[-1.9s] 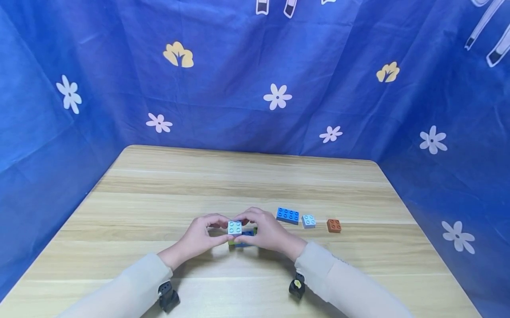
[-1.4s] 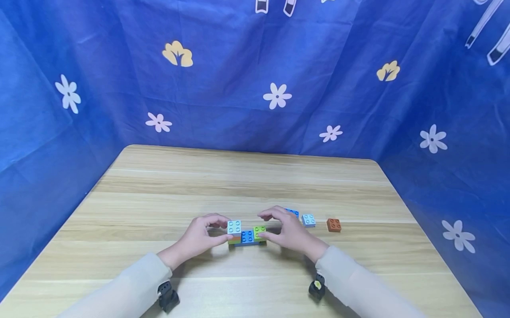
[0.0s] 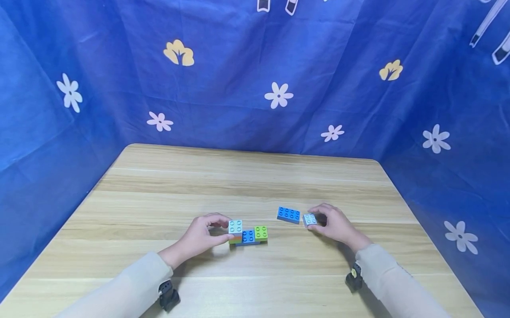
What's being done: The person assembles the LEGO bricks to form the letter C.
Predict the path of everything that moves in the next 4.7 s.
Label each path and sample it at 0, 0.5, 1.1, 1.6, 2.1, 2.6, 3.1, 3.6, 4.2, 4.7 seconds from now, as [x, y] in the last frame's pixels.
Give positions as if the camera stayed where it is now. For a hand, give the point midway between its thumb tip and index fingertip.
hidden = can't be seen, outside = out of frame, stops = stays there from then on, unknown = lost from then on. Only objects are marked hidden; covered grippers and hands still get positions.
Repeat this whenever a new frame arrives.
light blue square brick: [310, 220] [312, 214] [288, 215] [259, 218] [239, 221] [235, 224] [235, 225] [236, 224] [235, 223] hidden
right hand: [295, 222] [297, 216] [274, 216] [244, 220] [224, 224] [220, 226] [220, 228] [221, 227] [235, 223] [260, 215]

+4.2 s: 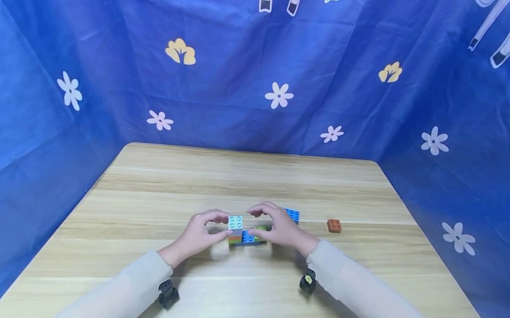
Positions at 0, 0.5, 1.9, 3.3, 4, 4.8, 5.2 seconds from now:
long blue brick: [292, 215] [292, 215] [285, 209] [247, 217] [248, 219] stops
right hand: [234, 223] [259, 215] [267, 210] [231, 220] [231, 222] [236, 221] [258, 222]

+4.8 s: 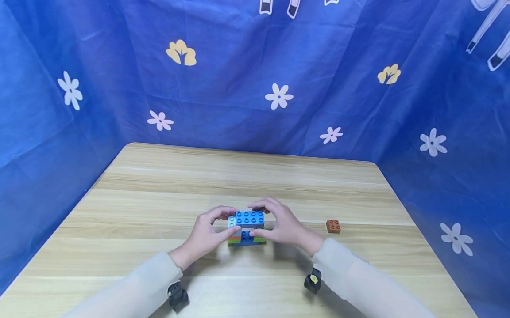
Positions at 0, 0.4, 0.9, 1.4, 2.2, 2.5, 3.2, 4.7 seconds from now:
brown-orange square brick: [333, 226] [333, 226] [333, 226] [333, 226] [326, 220] [308, 219] [276, 225] [267, 220]
right hand: [236, 221] [258, 222] [289, 218] [313, 222] [312, 221] [293, 221] [260, 227] [248, 225]

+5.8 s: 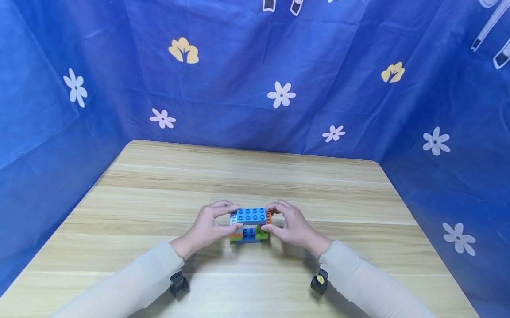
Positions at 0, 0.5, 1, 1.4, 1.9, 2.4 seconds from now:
light blue square brick: [233, 219] [234, 219] [234, 220] [234, 221] [240, 214] [241, 210]
long blue brick: [251, 216] [251, 216] [251, 217] [252, 216] [254, 207] [254, 203]
left hand: [228, 219] [227, 219] [227, 218] [220, 230] [220, 226] [222, 222]
right hand: [249, 221] [249, 221] [250, 222] [250, 223] [252, 215] [252, 211]

